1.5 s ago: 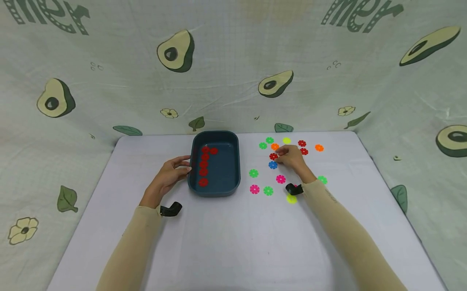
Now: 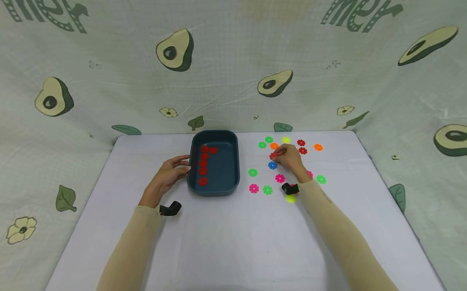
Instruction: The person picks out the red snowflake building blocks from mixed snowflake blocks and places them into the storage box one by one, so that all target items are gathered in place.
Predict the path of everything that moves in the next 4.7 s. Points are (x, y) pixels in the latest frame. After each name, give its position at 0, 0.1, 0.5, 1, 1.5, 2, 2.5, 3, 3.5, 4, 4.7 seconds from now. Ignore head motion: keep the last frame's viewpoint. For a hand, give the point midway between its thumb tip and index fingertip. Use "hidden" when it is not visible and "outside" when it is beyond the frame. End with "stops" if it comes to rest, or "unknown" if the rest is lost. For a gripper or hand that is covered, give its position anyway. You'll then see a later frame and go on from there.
red snowflake block: (274, 156) (274, 156) (273, 155) (263, 152) (246, 151) (232, 151) (221, 151) (215, 152) stops
right hand: (277, 156) (277, 156) (277, 154) (267, 152) (250, 150) (234, 149) (223, 150) (216, 153) stops

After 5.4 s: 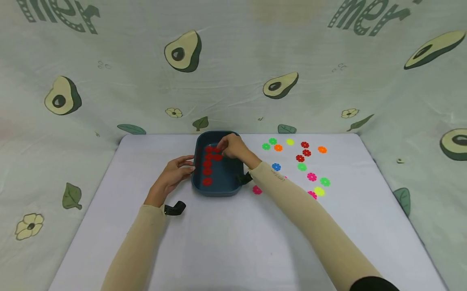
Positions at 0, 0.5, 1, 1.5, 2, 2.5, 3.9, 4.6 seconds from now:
red snowflake block: (300, 158) (300, 158) (300, 158) (300, 158) (300, 158) (300, 158) (297, 159) (283, 157)
right hand: (221, 152) (245, 148) (275, 152) (296, 157) (307, 157) (308, 157) (300, 156) (286, 155)

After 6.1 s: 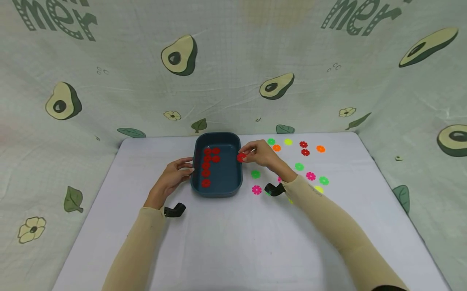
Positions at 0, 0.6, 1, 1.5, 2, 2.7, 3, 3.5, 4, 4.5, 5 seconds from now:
red snowflake block: (242, 158) (225, 159) (218, 161) (213, 162) (214, 164) stops
right hand: (244, 157) (226, 158) (218, 160) (214, 162) (216, 165) (216, 165) (217, 164) (221, 159) (249, 149) (278, 150) (299, 152)

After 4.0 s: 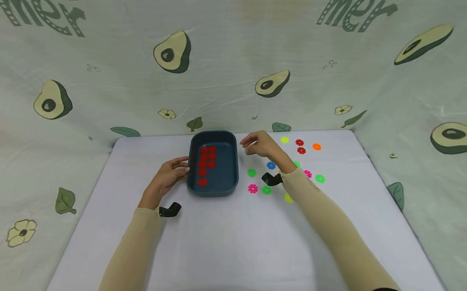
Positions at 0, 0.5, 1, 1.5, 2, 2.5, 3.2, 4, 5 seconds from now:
red snowflake block: (301, 150) (301, 150) (301, 150) (301, 150) (301, 150) (302, 149) (301, 152) (283, 154) (243, 159)
right hand: (245, 148) (274, 149) (295, 150) (309, 151) (310, 150) (307, 149) (305, 151) (287, 154) (245, 158)

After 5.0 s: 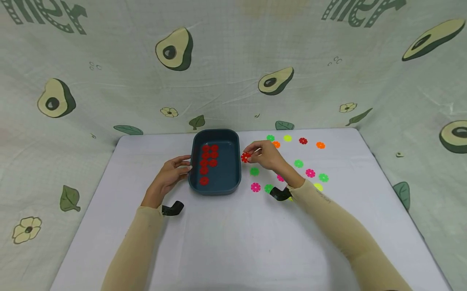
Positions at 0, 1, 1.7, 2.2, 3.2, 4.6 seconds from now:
red snowflake block: (246, 158) (216, 163) (211, 166) (212, 169) stops
right hand: (248, 156) (217, 162) (212, 166) (214, 169) (215, 169) (267, 146)

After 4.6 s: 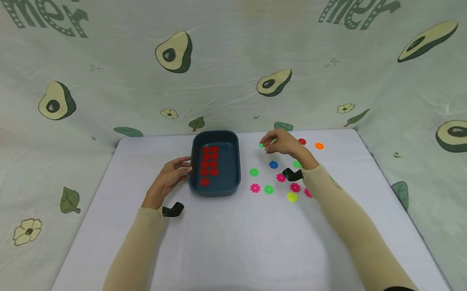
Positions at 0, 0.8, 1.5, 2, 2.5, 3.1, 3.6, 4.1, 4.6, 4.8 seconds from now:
red snowflake block: (302, 141) (302, 141) (302, 141) (301, 140) (298, 141) (295, 143) (278, 145) (259, 150) (242, 156) (235, 158)
right hand: (265, 147) (304, 144) (310, 141) (306, 139) (302, 141) (299, 141) (282, 144) (263, 150) (245, 156) (238, 158)

